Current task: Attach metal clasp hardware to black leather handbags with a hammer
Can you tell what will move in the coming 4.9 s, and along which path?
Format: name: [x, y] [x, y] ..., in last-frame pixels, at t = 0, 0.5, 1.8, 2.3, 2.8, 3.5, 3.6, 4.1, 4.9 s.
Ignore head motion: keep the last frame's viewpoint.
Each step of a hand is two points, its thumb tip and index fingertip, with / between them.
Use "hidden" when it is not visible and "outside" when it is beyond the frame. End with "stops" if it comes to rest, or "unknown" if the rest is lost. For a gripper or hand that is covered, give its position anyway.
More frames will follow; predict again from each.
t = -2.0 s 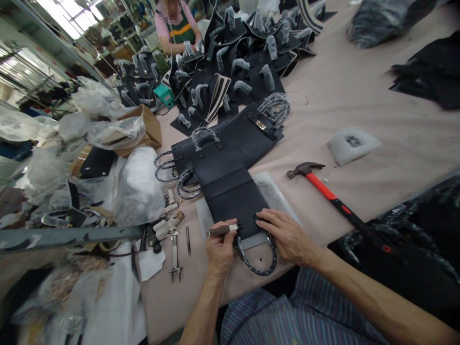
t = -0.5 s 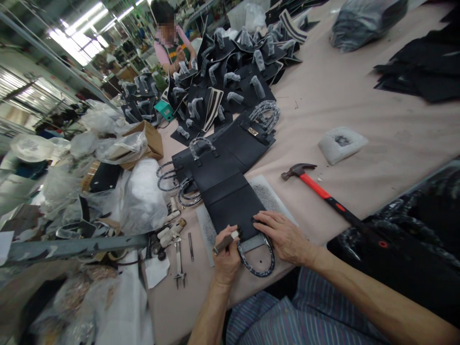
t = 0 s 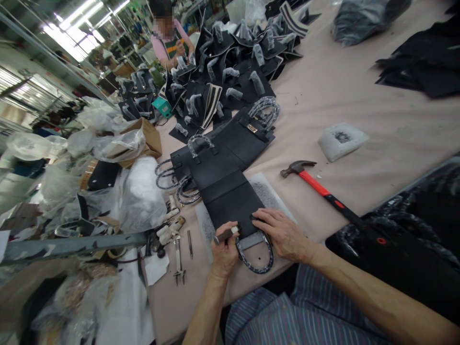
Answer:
red and black claw hammer: [327, 196] [327, 196] [321, 191] [309, 192] [309, 216] [298, 198] [311, 196] [324, 200] [324, 200]
steel punch with narrow forked tip: [226, 235] [229, 231] [232, 225] [233, 222] [234, 220] [234, 221] [234, 223] [232, 224] [226, 230]
left hand: [234, 232]/[234, 228] [235, 229]/[237, 225] [236, 229]/[239, 225] [236, 230]/[239, 226] [237, 229]/[240, 224] [237, 229]/[239, 224] [237, 229]/[237, 219] [237, 228]/[240, 225] [232, 230]/[233, 225]
right hand: [267, 232]/[252, 224] [268, 232]/[252, 225] [324, 198]/[330, 197] [301, 192]/[299, 203] [284, 235]/[293, 244] [294, 205]/[306, 218] [302, 197]/[310, 208] [270, 225]/[254, 212] [270, 224]/[256, 214]

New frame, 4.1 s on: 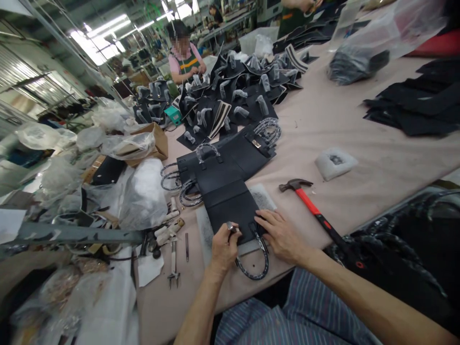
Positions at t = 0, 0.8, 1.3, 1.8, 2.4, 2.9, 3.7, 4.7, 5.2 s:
red and black claw hammer: [318, 215] [318, 215] [318, 215] [318, 215] [318, 215] [318, 215] [318, 215] [287, 232] [327, 208]
steel punch with narrow forked tip: [232, 228] [225, 234] [232, 239] [223, 236] [225, 237] [227, 237] [235, 232] [240, 228] [239, 224]
right hand: [267, 232]/[253, 219] [267, 232]/[255, 221] [267, 231]/[254, 220] [267, 231]/[255, 220] [268, 232]/[254, 219] [268, 232]/[254, 219] [270, 231]/[257, 218] [285, 240]/[303, 248] [303, 227]/[305, 242]

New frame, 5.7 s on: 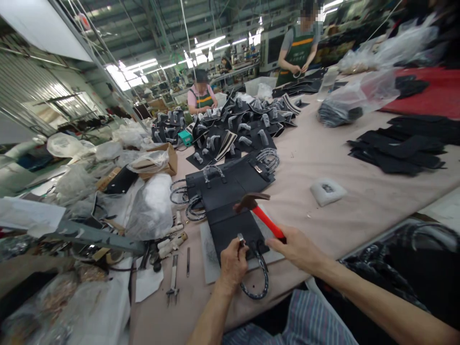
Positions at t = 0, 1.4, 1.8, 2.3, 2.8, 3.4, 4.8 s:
red and black claw hammer: [277, 231] [257, 225] [258, 224] [258, 225] [259, 224] [259, 224] [290, 235]
steel punch with narrow forked tip: [240, 240] [192, 262] stops
thin steel rod punch: [188, 262] [187, 255] [196, 239] [229, 241] [231, 243] [236, 246] [240, 242]
left hand: [242, 246]/[245, 244] [188, 261]/[185, 265] [202, 238]/[198, 237] [236, 242]/[232, 242] [237, 244]/[233, 243] [239, 246]/[241, 245] [239, 248]/[243, 248]
right hand: [265, 238]/[275, 244] [252, 234]/[259, 233] [252, 234]/[259, 233] [252, 235]/[259, 232] [253, 234]/[259, 232] [253, 234]/[259, 231] [285, 244]/[289, 254]

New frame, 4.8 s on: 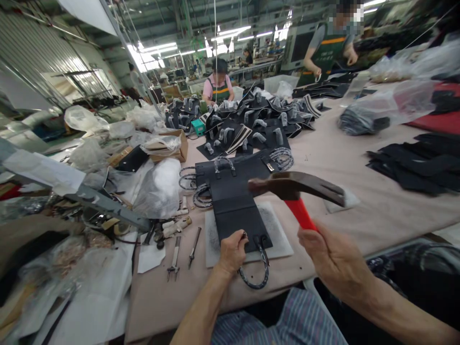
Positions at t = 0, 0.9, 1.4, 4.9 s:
red and black claw hammer: [308, 228] [317, 229] stops
black leather handbag panel with metal clasp: [246, 169] [246, 169] [246, 169] [235, 179]
thin steel rod punch: [244, 235] [245, 236] [231, 223] [189, 239]
left hand: [243, 240]/[247, 241] [245, 240]/[249, 236] [227, 218]/[231, 223] [198, 176]/[199, 177]
right hand: [299, 238]/[299, 249] [316, 230]/[317, 233] [254, 250]/[246, 236] unknown

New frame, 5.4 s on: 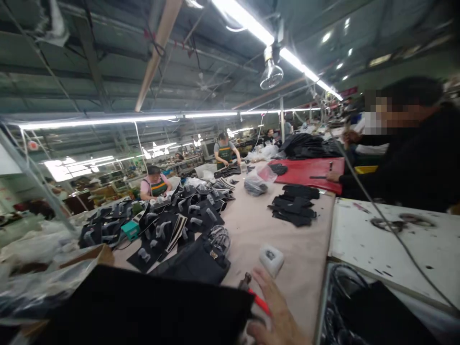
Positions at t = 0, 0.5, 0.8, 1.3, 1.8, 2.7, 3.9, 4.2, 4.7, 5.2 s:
black leather handbag panel with metal clasp: [174, 310] [171, 337] outside outside [181, 335] stops
right hand: [252, 328]/[250, 284] outside outside outside outside outside outside outside stops

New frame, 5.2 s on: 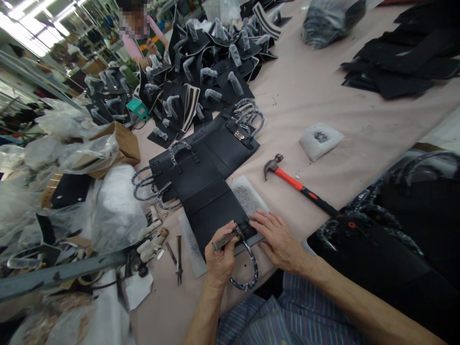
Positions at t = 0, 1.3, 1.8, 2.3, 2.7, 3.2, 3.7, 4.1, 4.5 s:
wide two-pronged steel punch: [225, 240] [215, 230] [216, 228] [222, 229] [222, 230] [220, 229] [229, 227] [229, 228] [236, 226]
left hand: [234, 237]/[233, 232] [226, 230]/[224, 226] [227, 229]/[225, 225] [230, 229]/[231, 225] [231, 230]/[233, 226] [230, 230]/[231, 226] [235, 230]/[238, 224] [234, 229]/[237, 223] [241, 229]/[241, 220]
right hand: [264, 241]/[249, 225] [263, 241]/[248, 227] [264, 242]/[247, 227] [263, 241]/[248, 226] [264, 242]/[250, 227] [264, 241]/[252, 228] [265, 242]/[252, 229] [266, 243]/[252, 229] [286, 223]/[276, 210]

